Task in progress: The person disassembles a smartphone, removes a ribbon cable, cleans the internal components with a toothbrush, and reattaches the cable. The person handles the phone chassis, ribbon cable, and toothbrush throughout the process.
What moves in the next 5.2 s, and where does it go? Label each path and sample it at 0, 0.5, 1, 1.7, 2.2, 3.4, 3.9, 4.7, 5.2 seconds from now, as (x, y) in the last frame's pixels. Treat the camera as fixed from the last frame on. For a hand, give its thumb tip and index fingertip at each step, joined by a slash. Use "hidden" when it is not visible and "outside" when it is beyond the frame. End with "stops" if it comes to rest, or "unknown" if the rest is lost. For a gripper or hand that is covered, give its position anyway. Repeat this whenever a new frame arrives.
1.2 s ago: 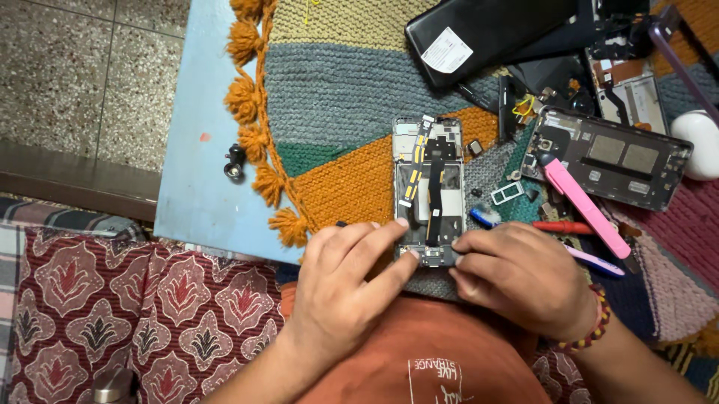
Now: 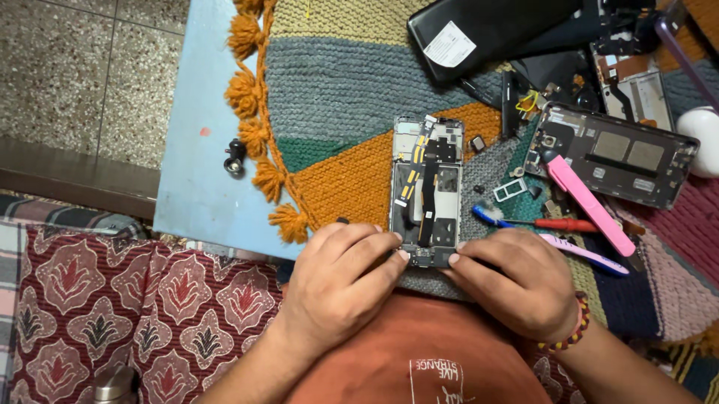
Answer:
open smartphone chassis with ribbon cables: (427, 192) (430, 200) (444, 207) (444, 226) (449, 228) (436, 224) (436, 208) (431, 207) (428, 208)
left hand: (395, 274)/(400, 253) (406, 275)/(402, 262) (427, 310)/(388, 239) (430, 316)/(382, 222) (434, 315)/(391, 222) (430, 289)/(407, 208) (429, 291)/(407, 223) (431, 295)/(410, 224) (438, 301)/(405, 223)
right hand: (452, 272)/(459, 260) (480, 265)/(459, 266) (471, 286)/(455, 294) (464, 323)/(452, 310) (465, 322)/(454, 316) (492, 290)/(477, 278) (480, 292)/(476, 265) (468, 306)/(479, 283) (463, 305)/(471, 283)

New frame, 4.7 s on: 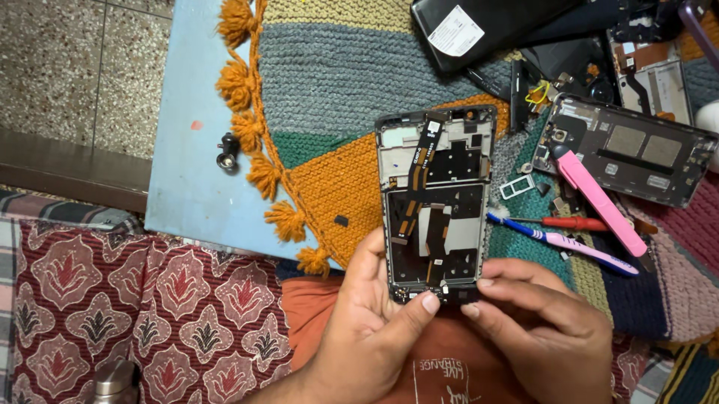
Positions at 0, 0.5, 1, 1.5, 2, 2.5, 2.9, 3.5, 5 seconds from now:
open smartphone chassis with ribbon cables: (435, 206) (431, 207) (432, 223) (437, 226) (405, 205) (419, 224) (408, 216) (453, 286) (477, 306)
left hand: (434, 299)/(412, 223) (441, 305)/(408, 222) (443, 305)/(426, 224) (448, 312)/(442, 228) (444, 291)/(421, 241) (457, 312)/(437, 257) (466, 303)/(440, 250) (379, 275)/(419, 277) (438, 261)/(458, 207)
right hand: (472, 307)/(483, 285) (467, 307)/(476, 285) (466, 324)/(475, 288) (470, 334)/(476, 299) (465, 306)/(459, 282) (476, 308)/(468, 293) (479, 288)/(462, 277) (515, 213)/(497, 201) (452, 260)/(462, 222)

